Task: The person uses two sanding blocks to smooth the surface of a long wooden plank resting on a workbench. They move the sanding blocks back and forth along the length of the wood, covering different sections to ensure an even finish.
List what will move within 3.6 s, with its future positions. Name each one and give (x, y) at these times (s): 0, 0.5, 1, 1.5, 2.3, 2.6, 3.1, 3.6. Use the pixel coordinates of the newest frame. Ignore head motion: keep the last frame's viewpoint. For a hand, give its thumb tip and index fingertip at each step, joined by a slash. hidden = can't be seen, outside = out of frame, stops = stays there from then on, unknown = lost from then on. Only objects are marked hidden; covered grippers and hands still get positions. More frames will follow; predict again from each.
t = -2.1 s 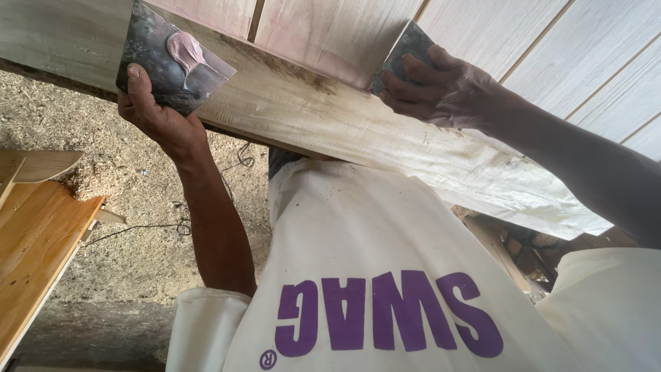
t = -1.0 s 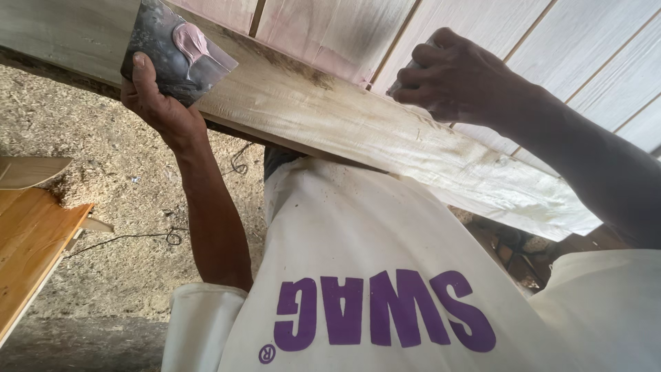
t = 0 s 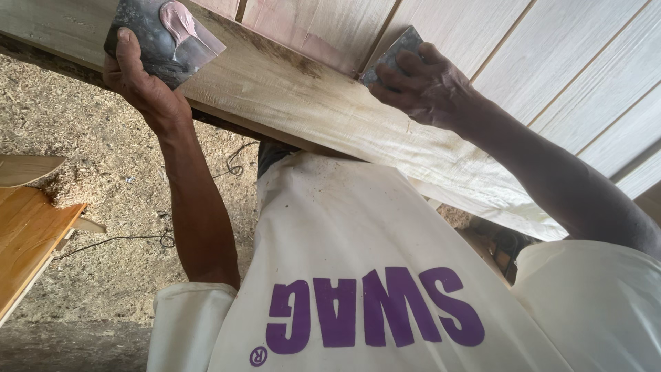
metal scraper plate with pink putty: (165, 39) (172, 44) (172, 46) (184, 42) (327, 191) (325, 238) (364, 320) (389, 226)
plain metal scraper blade: (395, 58) (456, 89) (375, 41) (372, 107) (366, 210) (408, 257) (417, 354) (489, 248)
left hand: (129, 39)/(126, 26) (130, 44)/(137, 33) (129, 45)/(145, 32) (144, 39)/(163, 53) (302, 194)/(311, 186) (302, 238)/(308, 238) (354, 327)/(360, 300) (370, 239)/(372, 218)
right hand: (399, 102)/(375, 91) (461, 119)/(435, 109) (390, 61)/(379, 57) (379, 76)/(373, 70) (378, 226)/(370, 222) (394, 254)/(393, 255) (408, 353)/(398, 360) (476, 252)/(460, 256)

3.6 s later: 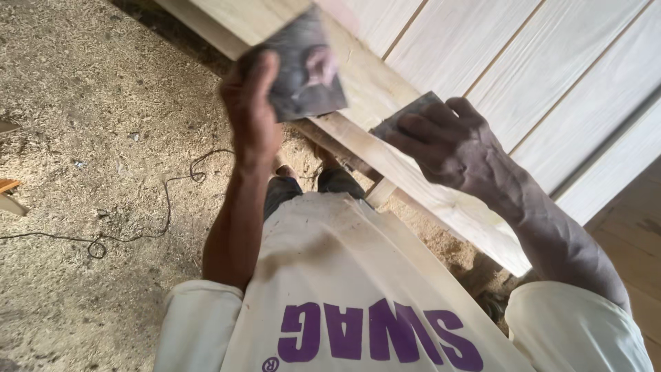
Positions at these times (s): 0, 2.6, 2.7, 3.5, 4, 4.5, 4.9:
metal scraper plate with pink putty: (297, 70) hidden (230, 41) (298, 161) (338, 188) (406, 145) (356, 101)
plain metal scraper blade: (410, 121) (326, 34) (294, 36) (306, 180) (410, 195) (466, 145) (441, 93)
right hand: (398, 135)/(378, 129) (345, 25)/(329, 39) (305, 21)/(295, 35) (319, 195)/(306, 190) (409, 209)/(392, 212) (463, 158)/(446, 159) (444, 93)/(431, 93)

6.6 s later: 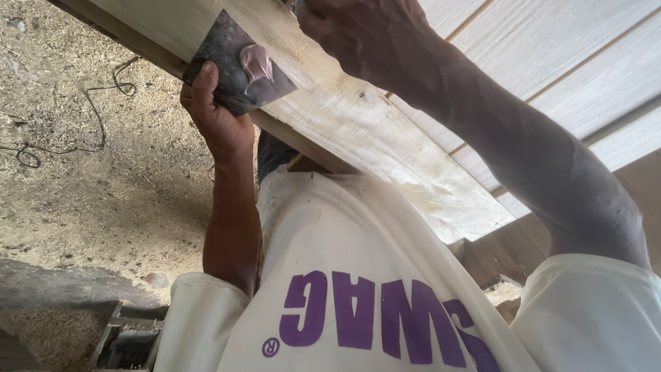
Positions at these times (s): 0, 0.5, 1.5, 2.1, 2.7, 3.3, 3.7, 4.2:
metal scraper plate with pink putty: (238, 66) (233, 61) (352, 91) (469, 134) (344, 134) (308, 143) (295, 151) (297, 156)
plain metal scraper blade: (299, 6) (426, 70) (473, 117) (528, 152) (444, 88) (476, 140) (445, 90) (438, 101)
left hand: (206, 69)/(215, 57) (204, 64)/(200, 49) (323, 90)/(329, 88) (457, 138)/(465, 118) (315, 144)/(318, 119) (282, 152)/(282, 126) (270, 163)/(268, 138) (272, 167)/(274, 142)
right hand: (327, 33)/(320, 17) (418, 122)/(402, 100) (460, 128)/(445, 123) (502, 174)/(495, 171) (458, 87)/(435, 99) (465, 163)/(461, 147) (463, 91)/(436, 94) (431, 136)/(417, 124)

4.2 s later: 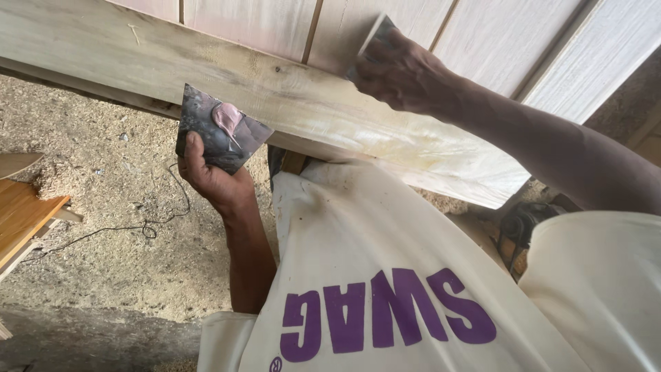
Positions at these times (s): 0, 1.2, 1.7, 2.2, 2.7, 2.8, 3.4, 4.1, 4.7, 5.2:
metal scraper plate with pink putty: (221, 128) (228, 131) (228, 129) (224, 129) (280, 157) (278, 173) (280, 323) (306, 253) (363, 125) (362, 121)
plain metal scraper blade: (372, 46) (437, 68) (427, 64) (433, 66) (339, 196) (328, 214) (303, 322) (567, 218) (471, 68) (418, 80)
left hand: (193, 138)/(198, 121) (197, 140)/(201, 117) (196, 138)/(202, 116) (195, 136)/(198, 114) (253, 175)/(254, 157) (254, 193)/(251, 174) (273, 335)/(266, 315) (284, 270)/(287, 241) (340, 138)/(339, 118) (332, 130)/(339, 114)
right hand: (385, 84)/(361, 77) (438, 100)/(416, 97) (433, 96)/(409, 94) (480, 47)/(480, 48) (368, 197)/(349, 205) (359, 215)/(338, 225) (321, 314)/(305, 334) (577, 222)/(579, 222) (470, 77)/(465, 80) (420, 94)/(429, 85)

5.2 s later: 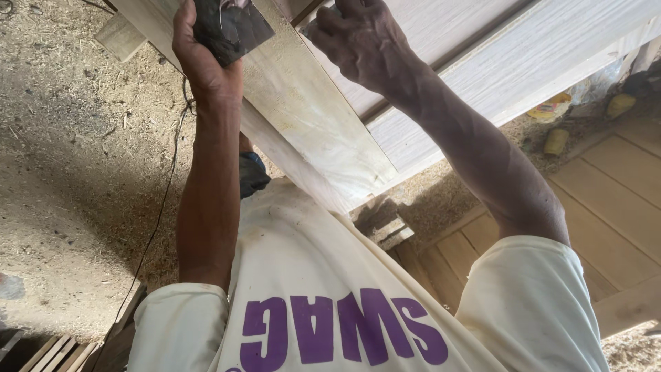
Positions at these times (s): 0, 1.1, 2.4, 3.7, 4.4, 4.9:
metal scraper plate with pink putty: (231, 24) (236, 22) (232, 21) (297, 45) (249, 36) (244, 31)
plain metal scraper blade: (315, 23) (389, 98) (384, 77) (388, 69) (388, 74) (389, 80)
left hand: (182, 1)/outside (188, 7)/outside outside (252, 22)/(264, 31) (206, 15)/(221, 28) (206, 13)/(222, 21)
right hand: (310, 40)/(323, 39) (377, 117)/(371, 117) (376, 99)/(368, 88) (412, 61)/(410, 68) (358, 111)/(356, 84) (407, 91)/(387, 80)

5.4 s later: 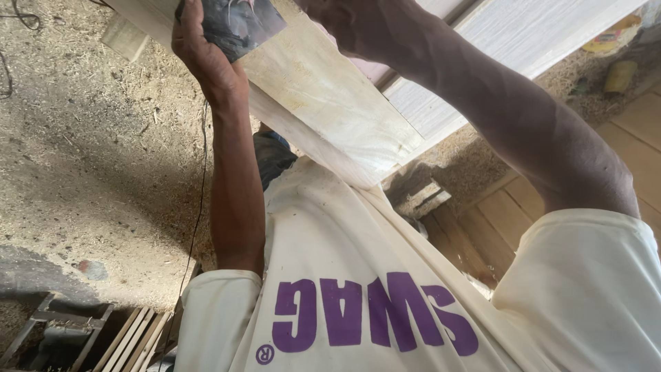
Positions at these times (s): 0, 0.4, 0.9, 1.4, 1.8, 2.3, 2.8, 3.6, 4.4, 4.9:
metal scraper plate with pink putty: (240, 20) (238, 21) (306, 64) (388, 113) (393, 138) (269, 96) (256, 96) (324, 112) (335, 78) (271, 49)
plain metal scraper blade: (401, 53) (405, 56) (426, 86) (447, 152) (443, 181) (388, 141) (393, 129) (378, 170) (398, 164) (412, 161)
left hand: (191, 9)/outside (196, 11)/outside (277, 53)/(289, 43) (366, 99)/(378, 93) (389, 129)/(397, 117) (241, 80)/(252, 79) (228, 81)/(239, 80) (319, 94)/(324, 95) (316, 50)/(326, 48) (250, 19)/(257, 29)
right hand: (342, 43)/(323, 18) (398, 98)/(384, 81) (446, 91)/(434, 90) (442, 157)/(429, 148) (430, 195)/(414, 183) (385, 140)/(381, 123) (374, 134)/(380, 113) (378, 182)/(372, 160) (389, 164)/(386, 147) (402, 162)/(403, 147)

